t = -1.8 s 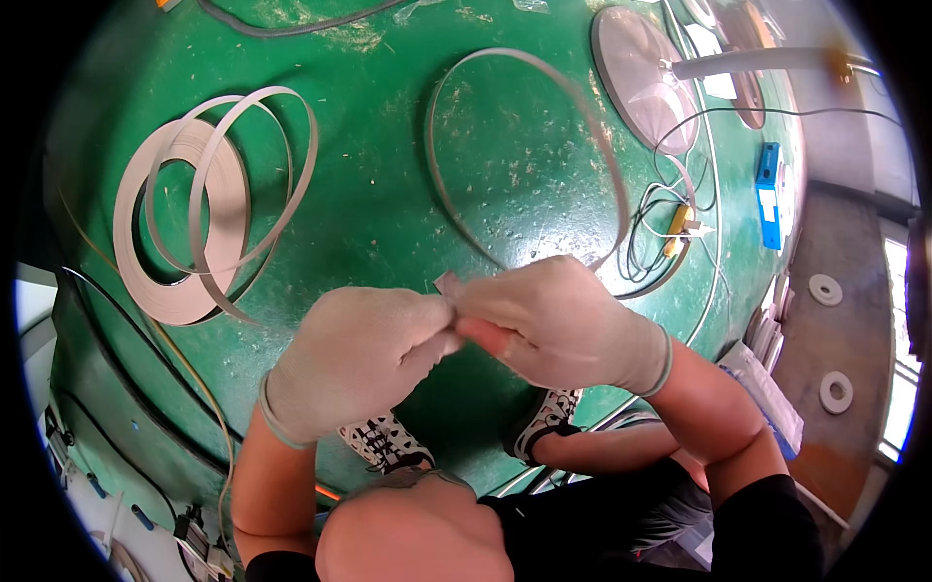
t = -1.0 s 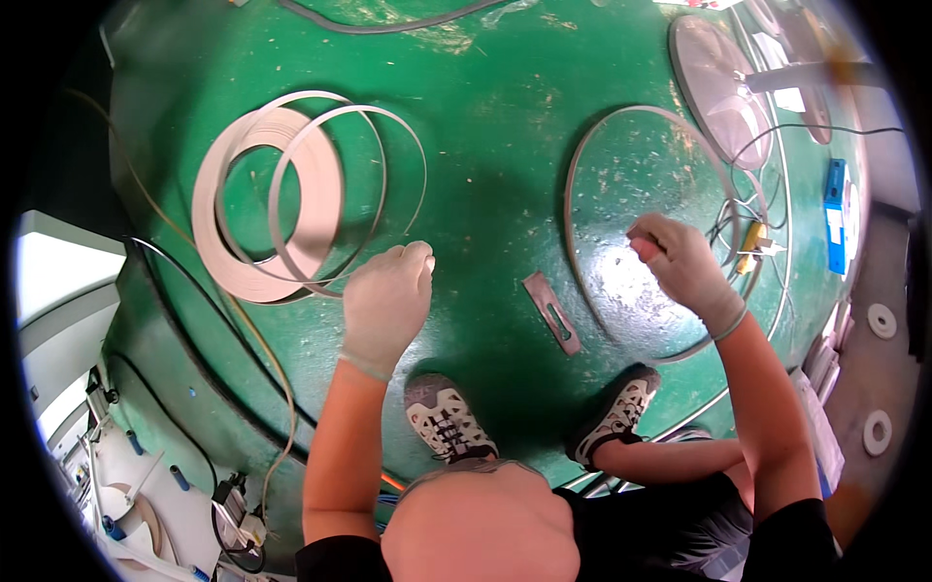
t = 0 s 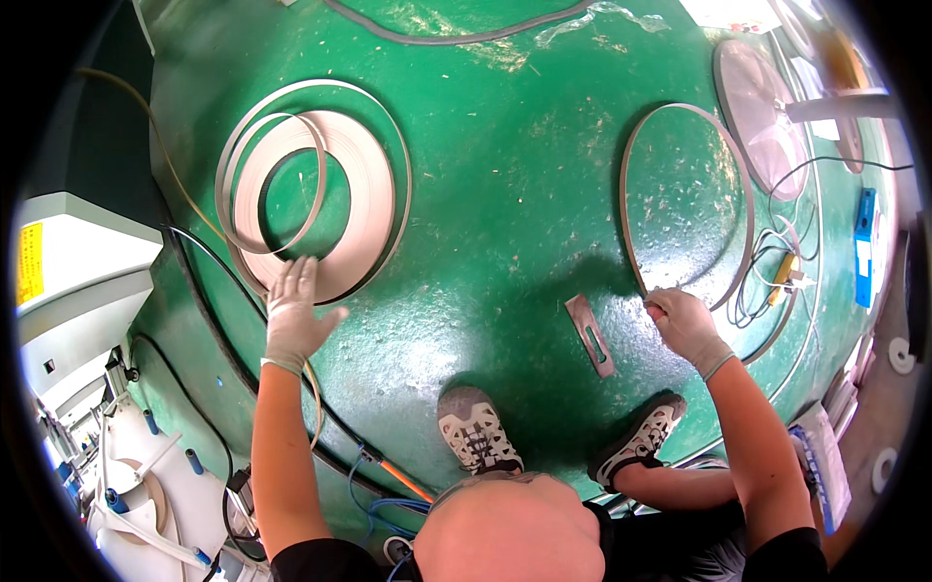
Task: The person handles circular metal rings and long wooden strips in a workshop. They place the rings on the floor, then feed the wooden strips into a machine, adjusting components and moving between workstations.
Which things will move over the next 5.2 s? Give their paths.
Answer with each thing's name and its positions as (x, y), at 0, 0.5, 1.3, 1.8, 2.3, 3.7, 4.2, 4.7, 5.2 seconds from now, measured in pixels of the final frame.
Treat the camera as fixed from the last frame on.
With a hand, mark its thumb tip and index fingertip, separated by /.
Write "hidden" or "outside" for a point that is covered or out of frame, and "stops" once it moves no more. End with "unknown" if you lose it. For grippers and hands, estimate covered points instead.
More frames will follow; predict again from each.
beige edge banding roll: (313, 205) (354, 224) (420, 230) (439, 231) (449, 227) (429, 212) (448, 209) (487, 191) (588, 150)
loose beige edge banding strip: (689, 208) (684, 209) (686, 221) (685, 220) (695, 229) (695, 233) (697, 236) (756, 294) (802, 302)
left hand: (335, 309)/(310, 260) (426, 295)/(389, 249) (493, 312)/(464, 257) (392, 318)/(412, 280) (504, 321)/(488, 269) (361, 285)/(380, 244) (525, 272)/(491, 220) (474, 298)/(493, 241) (579, 250)/(586, 203)
right hand: (654, 309)/(650, 306) (635, 298)/(632, 294) (630, 305)/(628, 304) (635, 303)/(632, 300) (634, 305)/(631, 303) (625, 300)/(623, 297) (620, 328)/(615, 325) (687, 500)/(686, 495) (732, 504)/(737, 489)

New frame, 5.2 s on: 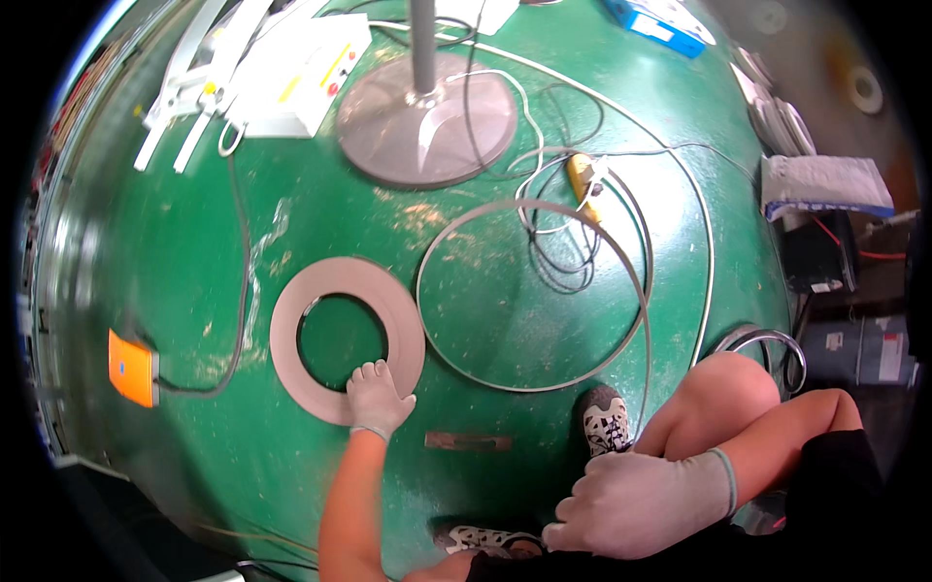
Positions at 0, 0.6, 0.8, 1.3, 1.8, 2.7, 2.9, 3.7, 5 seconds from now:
beige edge banding roll: (347, 340) (350, 350) (393, 436) outside hidden outside outside (757, 17) (692, 14)
loose beige edge banding strip: (532, 295) (573, 281) (614, 296) (834, 379) (864, 390) (906, 296) (889, 300) hidden hidden
left hand: (410, 398)/(382, 369) (382, 380)/(370, 368) (355, 379)/(368, 407) unknown
right hand: (582, 543)/(571, 533) outside/(451, 581) (533, 569)/(514, 564) unknown

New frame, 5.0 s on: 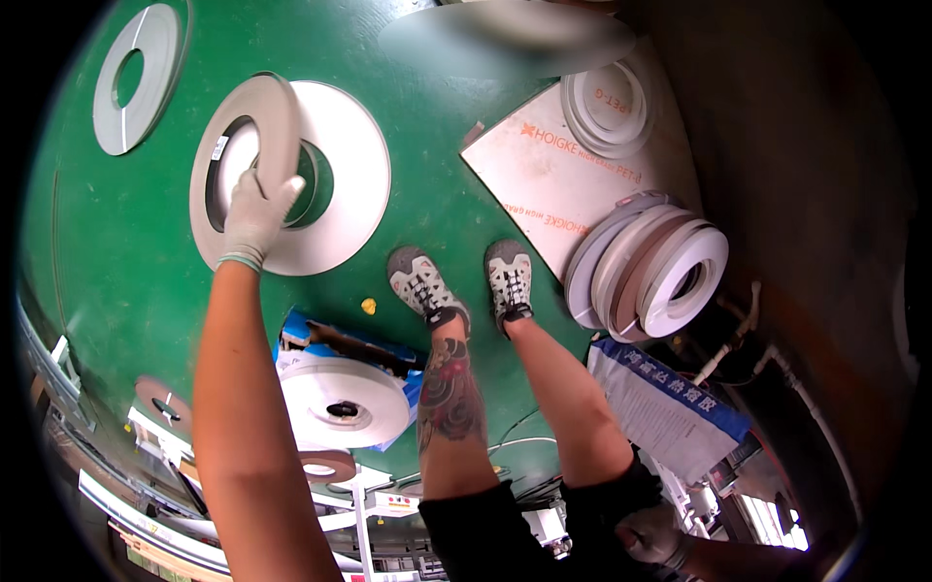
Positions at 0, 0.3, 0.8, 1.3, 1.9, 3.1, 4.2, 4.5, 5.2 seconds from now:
beige edge banding roll: (245, 172) (288, 177) (306, 189) (306, 189) (306, 189) (306, 189) hidden hidden hidden
loose beige edge banding strip: hidden hidden hidden hidden hidden outside outside (559, 578) (584, 558)
left hand: (295, 185)/(263, 180) (357, 207)/(316, 190) (413, 233)/(382, 215) (592, 471)/(601, 451) outside outside outside (595, 580)/(594, 580) (596, 566)/(596, 566)
right hand: (616, 530)/(618, 527) (623, 530)/(622, 531) (620, 524)/(624, 523) (605, 447)/(609, 437) outside outside (520, 578)/(520, 574) (532, 577)/(534, 574) (556, 560)/(555, 557)

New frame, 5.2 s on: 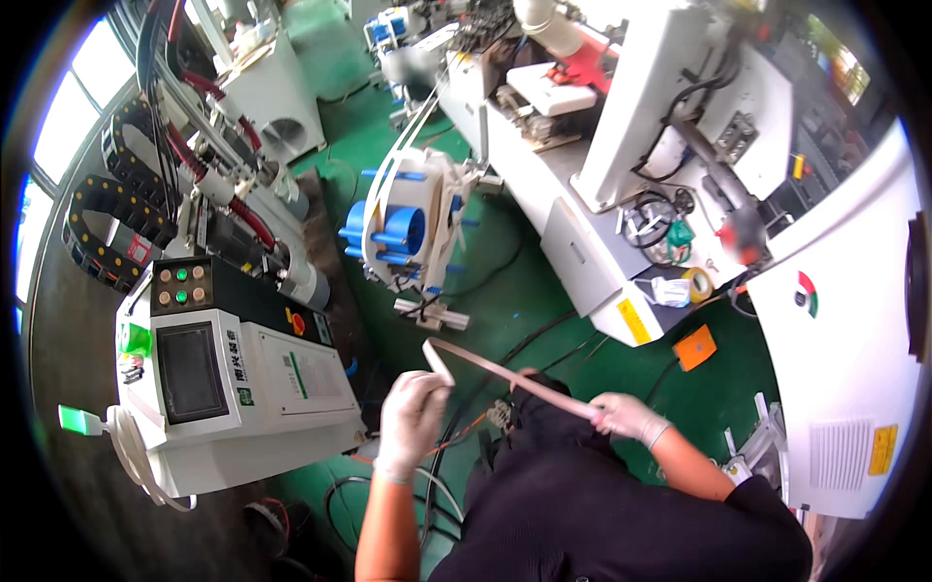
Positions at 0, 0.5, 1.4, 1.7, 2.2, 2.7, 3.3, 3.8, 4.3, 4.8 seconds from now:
loose beige edge banding strip: (488, 365) (475, 259) (446, 282) (448, 247) (458, 296) (450, 325) (395, 290) (459, 132) (456, 108) (468, 71)
left hand: (444, 390)/(444, 383) (387, 291)/(394, 296) (376, 235)/(383, 253) (382, 265)/(383, 270) (372, 237)/(379, 237) (382, 152)/(384, 152) (402, 173)/(405, 173) (431, 135)/(431, 138) (441, 79)/(443, 82) (459, 80)/(463, 83)
right hand: (595, 424)/(589, 415) (528, 355)/(534, 320) (430, 284)/(428, 292) (433, 249)/(439, 252) (452, 290)/(453, 292) (444, 317)/(444, 323) (399, 293)/(405, 300) (418, 133)/(423, 137) (441, 110)/(446, 111) (455, 72)/(464, 76)

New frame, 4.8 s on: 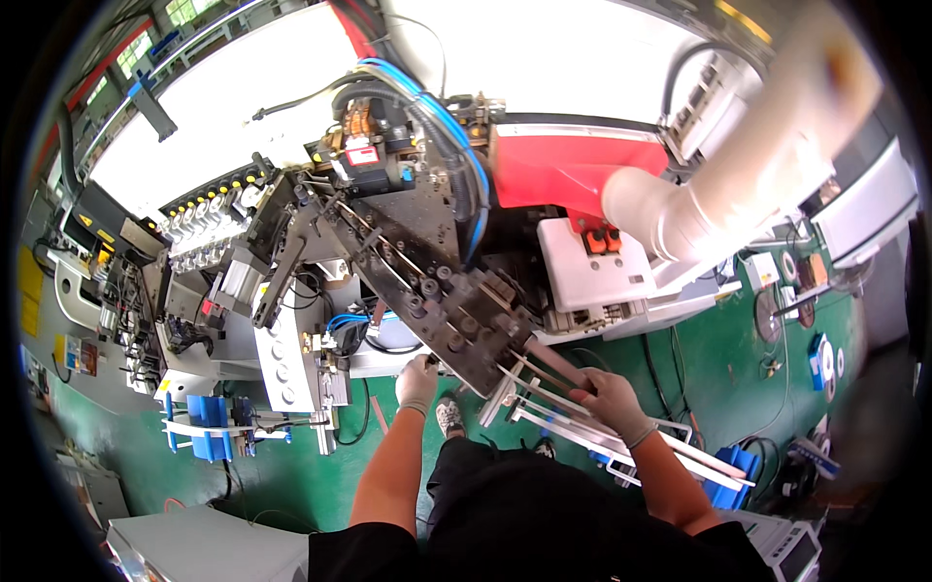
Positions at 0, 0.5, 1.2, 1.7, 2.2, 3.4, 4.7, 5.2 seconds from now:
loose beige edge banding strip: (565, 370) (581, 414) (693, 422) (686, 412) (723, 434) (539, 401) (544, 398) (525, 395)
tan wood-grain edge banding coil: (648, 441) (648, 441) (627, 417) (667, 404) (693, 446) (662, 448) stops
left hand: (433, 366)/(430, 359) (418, 367)/(417, 367) (511, 417)/(513, 407) (576, 378)/(570, 346) (636, 439)/(647, 409) (446, 385)/(452, 368) (513, 387)/(511, 354) (516, 385)/(509, 352)
right hand: (574, 394)/(577, 380) (602, 416)/(603, 413) (764, 483)/(763, 479) (755, 445)/(753, 441) (837, 398)/(825, 368) (569, 404)/(561, 391) (574, 397)/(580, 400) (539, 389)/(544, 387)

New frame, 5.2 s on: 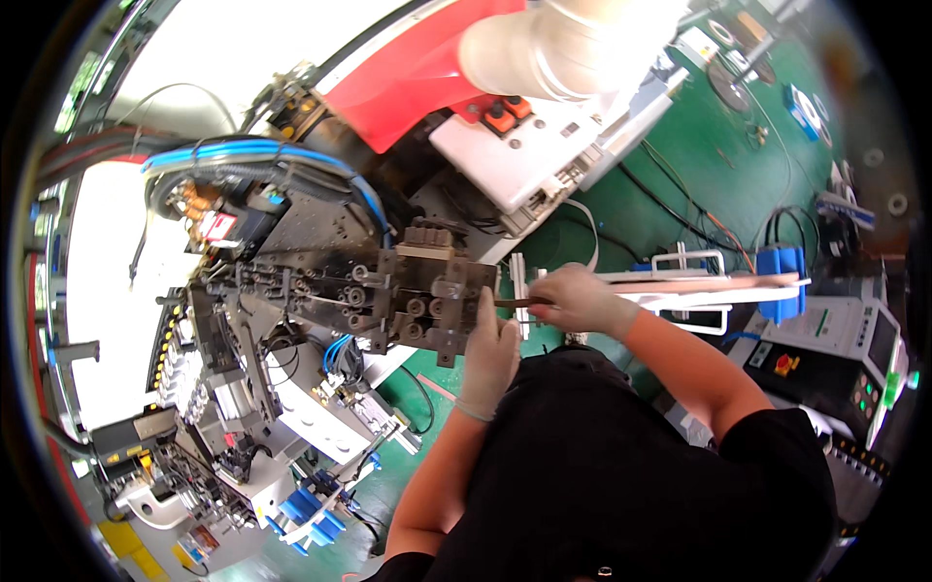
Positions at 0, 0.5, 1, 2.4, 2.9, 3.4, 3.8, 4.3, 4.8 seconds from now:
loose beige edge banding strip: (539, 301) (547, 297) (572, 281) (523, 237) (541, 206) (497, 214) (640, 215) (708, 267) (737, 262)
left hand: (512, 324)/(486, 291) (516, 381)/(520, 356) (432, 341)/(453, 345) (515, 379)/(510, 377) (646, 254)/(645, 227) (559, 242)/(555, 240) (729, 222)/(722, 226) (776, 242)/(767, 246) (797, 240)/(792, 237)
right hand: (539, 310)/(543, 302) (531, 307)/(534, 302) (551, 304)/(554, 299) (680, 438)/(676, 432) (698, 418)/(696, 414) (763, 365)/(759, 368) (780, 300)/(779, 306) (772, 261)/(767, 264) (780, 242)/(779, 241)

